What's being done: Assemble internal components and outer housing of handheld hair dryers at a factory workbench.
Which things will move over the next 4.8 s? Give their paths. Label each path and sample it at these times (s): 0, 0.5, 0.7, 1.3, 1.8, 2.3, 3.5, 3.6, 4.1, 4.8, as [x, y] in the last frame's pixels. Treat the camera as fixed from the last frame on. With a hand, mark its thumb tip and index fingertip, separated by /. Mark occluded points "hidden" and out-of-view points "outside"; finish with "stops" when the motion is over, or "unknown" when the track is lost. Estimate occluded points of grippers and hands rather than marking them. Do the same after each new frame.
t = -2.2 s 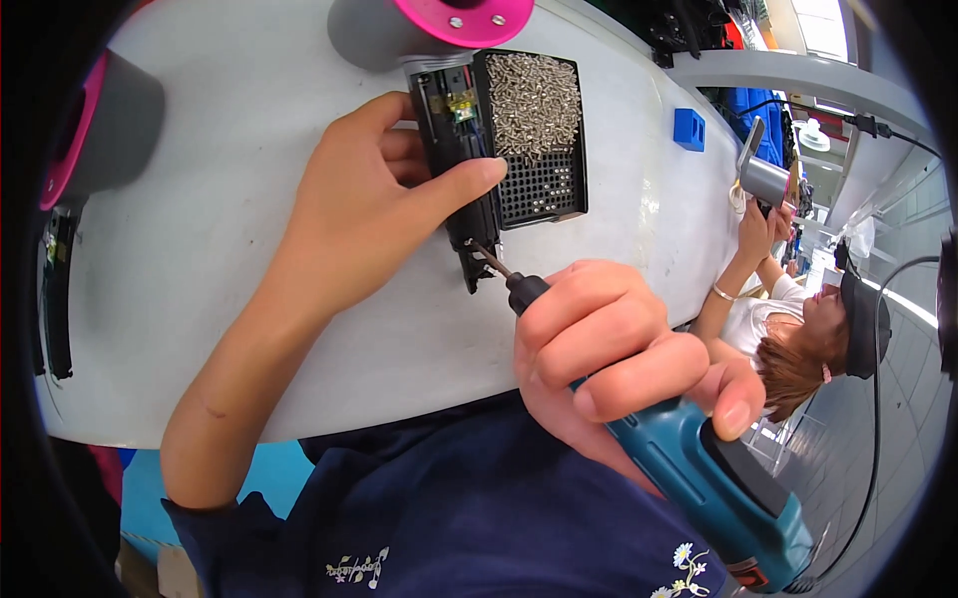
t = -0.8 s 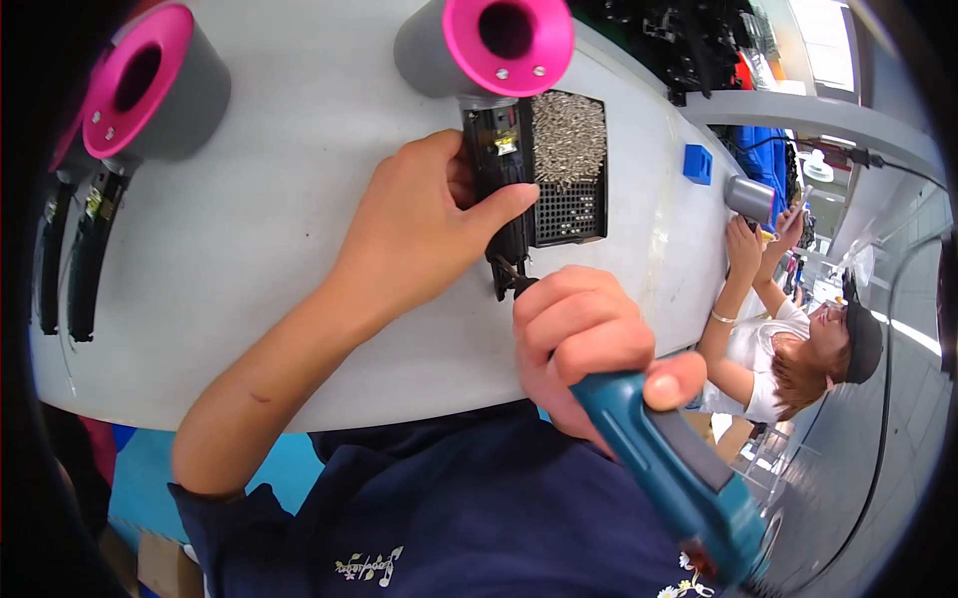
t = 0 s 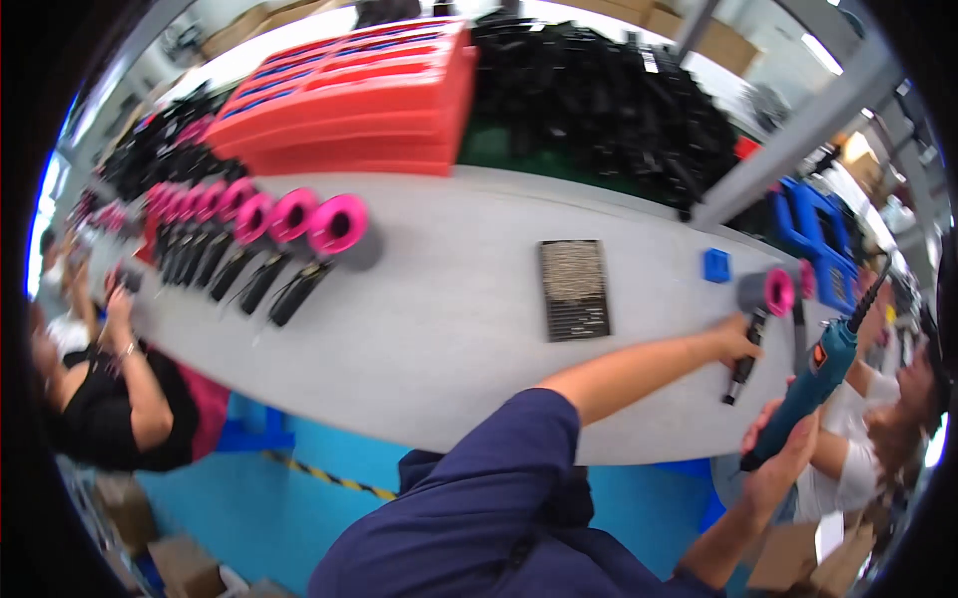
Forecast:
teal electric screwdriver: [808, 389] [659, 294] [649, 291] stops
grey and pink hair dryer: [325, 262] [325, 262] [328, 264] [366, 276] [390, 318] [444, 351] [439, 377] [441, 375] [429, 402] [436, 423]
blue cylindrical motor: hidden hidden hidden hidden [505, 218] [526, 386] [528, 391] [513, 393] [513, 408] [516, 421]
left hand: [755, 352]/[741, 341] [324, 304]/[288, 262] [323, 298]/[305, 269] [367, 308]/[397, 295] [416, 330]/[428, 331] [473, 371]/[482, 372] [485, 381]/[481, 377] [486, 380]/[483, 377] [484, 402]/[471, 399] [491, 413]/[476, 406]
right hand: [812, 412]/[787, 377] [657, 311]/[682, 294] [627, 244]/[651, 216] [371, 61]/[381, 49] [479, 236]/[479, 201] [493, 379]/[492, 365] [508, 407]/[514, 370] [513, 408]/[515, 372] [510, 423]/[516, 393] [514, 437]/[517, 406]

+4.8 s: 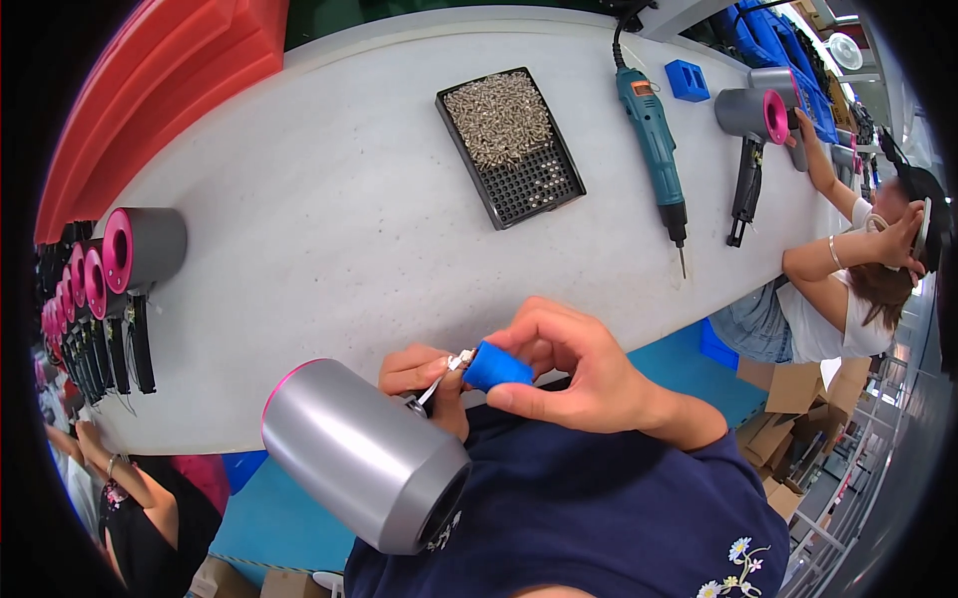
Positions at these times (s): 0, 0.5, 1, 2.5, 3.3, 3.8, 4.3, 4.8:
grey and pink hair dryer: [397, 426] [397, 429] [400, 433] [376, 320] [387, 331] [315, 336] [320, 365] [294, 363]
blue cylindrical motor: [497, 369] [495, 369] [492, 372] [448, 361] [455, 367] [386, 395] [402, 405] [363, 439]
left hand: [461, 363]/[438, 366] [460, 368]/[436, 369] [461, 368]/[437, 369] [362, 350]/[433, 303] [402, 355]/[421, 297] [391, 394]/[334, 310] [411, 420]/[359, 381] [366, 453]/[304, 413]
right hand: [502, 393]/[491, 346] [497, 402]/[493, 356] [495, 406]/[487, 354] [457, 386]/[468, 344] [464, 388]/[469, 351] [479, 407]/[470, 373] [483, 404]/[492, 398] [473, 442]/[489, 442]

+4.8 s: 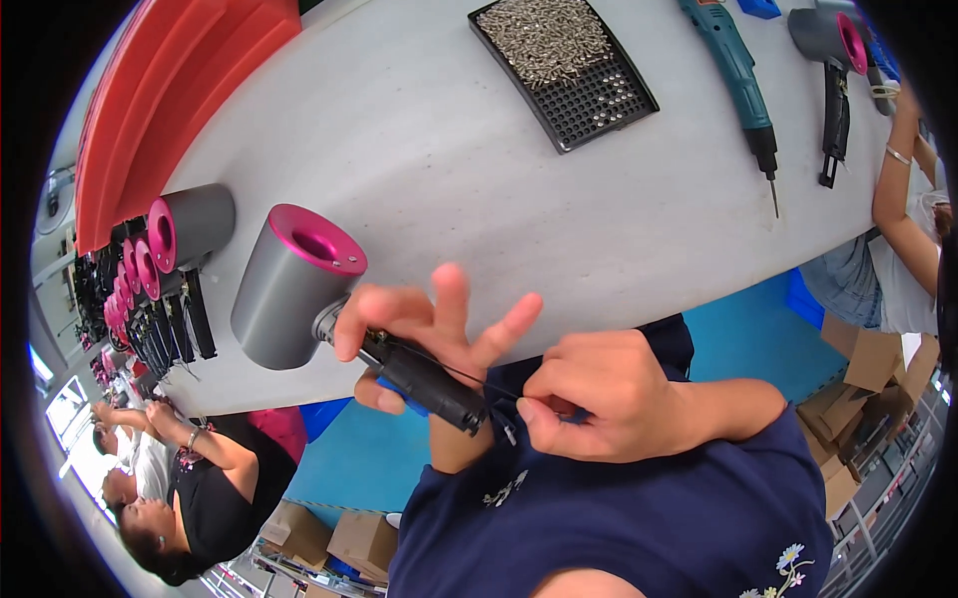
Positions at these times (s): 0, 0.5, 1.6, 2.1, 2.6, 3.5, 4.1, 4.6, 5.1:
grey and pink hair dryer: [329, 320] [332, 373] [354, 286] [371, 326] [364, 293] [366, 229] [377, 213] [389, 214] [422, 204]
blue cylindrical motor: [404, 396] hidden [436, 335] [485, 334] [466, 316] [449, 274] [460, 255] hidden hidden
black plastic handle cover: hidden hidden hidden hidden hidden hidden [510, 206] [489, 266] [501, 257]
left hand: [407, 410]/[340, 371] [451, 388]/[405, 375] [421, 292]/[408, 292] [476, 302]/[430, 291] [437, 272]/[415, 269] [435, 240]/[413, 222] [353, 237]/[424, 180] [431, 207]/[443, 196] [460, 202]/[461, 173]
right hand: [527, 398]/[545, 399] [519, 386]/[534, 398] [559, 333]/[561, 317] [556, 345]/[575, 350] [553, 336]/[560, 336] outside [596, 278]/[607, 190] [546, 315]/[541, 255] [553, 313]/[555, 249]

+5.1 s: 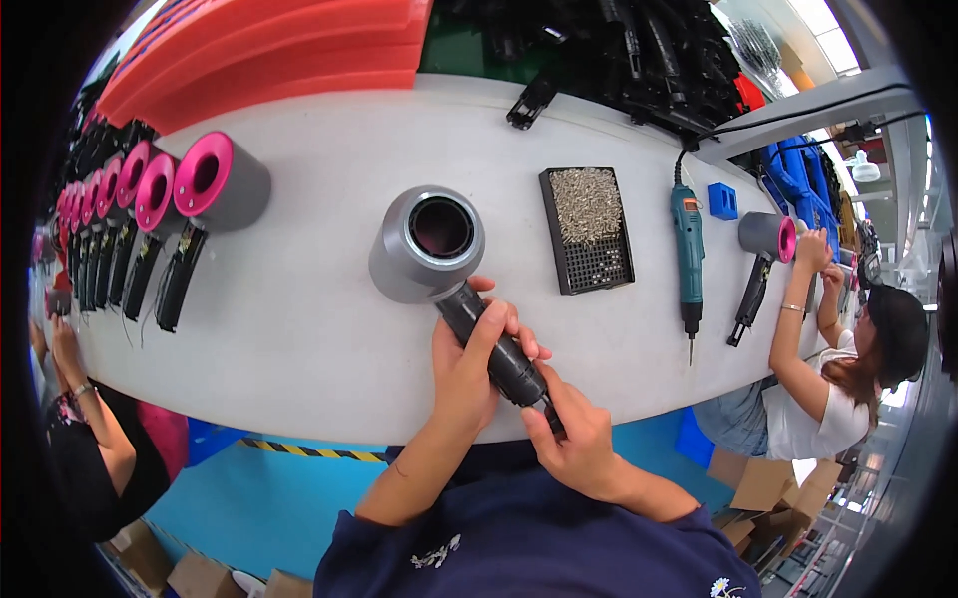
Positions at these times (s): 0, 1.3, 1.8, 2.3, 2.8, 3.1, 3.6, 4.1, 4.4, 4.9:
teal electric screwdriver: [689, 256] [689, 256] [689, 256] [689, 256] [684, 254] [778, 224] [745, 274] [729, 278] [723, 280] [762, 282]
grey and pink hair dryer: [452, 293] [473, 265] [558, 270] [489, 218] [483, 199] [487, 204] [488, 211] [482, 206] [486, 210] [500, 215]
black plastic handle cover: [501, 356] [519, 347] [568, 367] [495, 310] [502, 288] [509, 282] [512, 285] [506, 283] [510, 284] [522, 288]
left hand: [497, 305]/[493, 282] [520, 319]/[502, 277] [577, 334]/[565, 271] [512, 279]/[500, 221] [517, 259]/[496, 213] [529, 260]/[511, 227] [529, 278]/[514, 226] [527, 275]/[505, 233] [528, 274]/[507, 233] [535, 278]/[519, 243]
right hand: [523, 410]/[540, 361] [530, 392]/[547, 319] [567, 380]/[540, 382] [510, 340]/[498, 342] [666, 284]/[694, 262] [760, 268]/[747, 215] [789, 346]/[765, 213] [775, 352]/[743, 235] [763, 362]/[732, 240] [812, 373]/[800, 217]

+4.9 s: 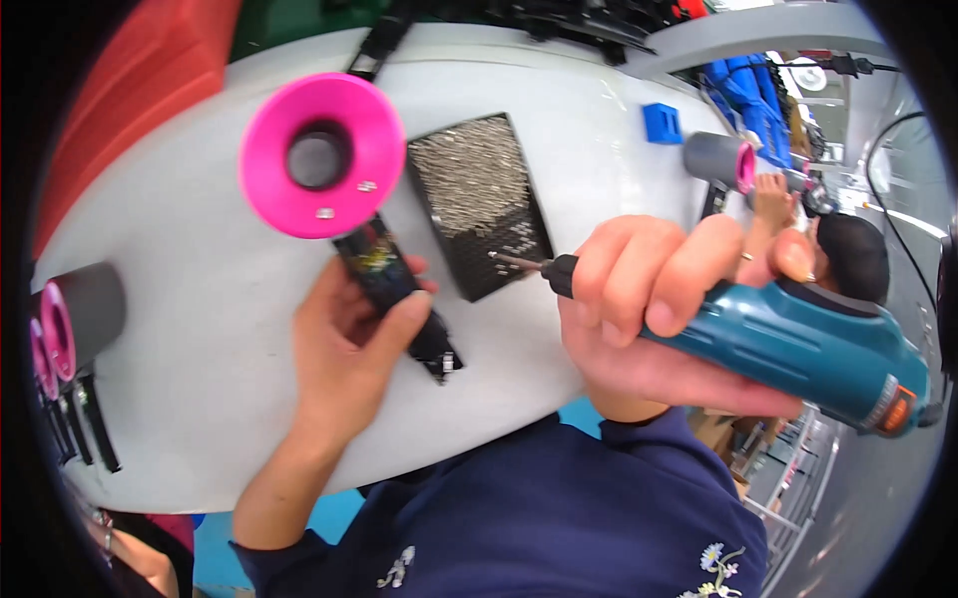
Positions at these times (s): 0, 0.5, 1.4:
teal electric screwdriver: [741, 329] [647, 304] [725, 303]
grey and pink hair dryer: [353, 224] [354, 223] [331, 225]
black plastic handle cover: [404, 311] [400, 312] [383, 315]
right hand: [790, 422]/[812, 225] [746, 445]/[723, 106] [754, 385]/[759, 225]

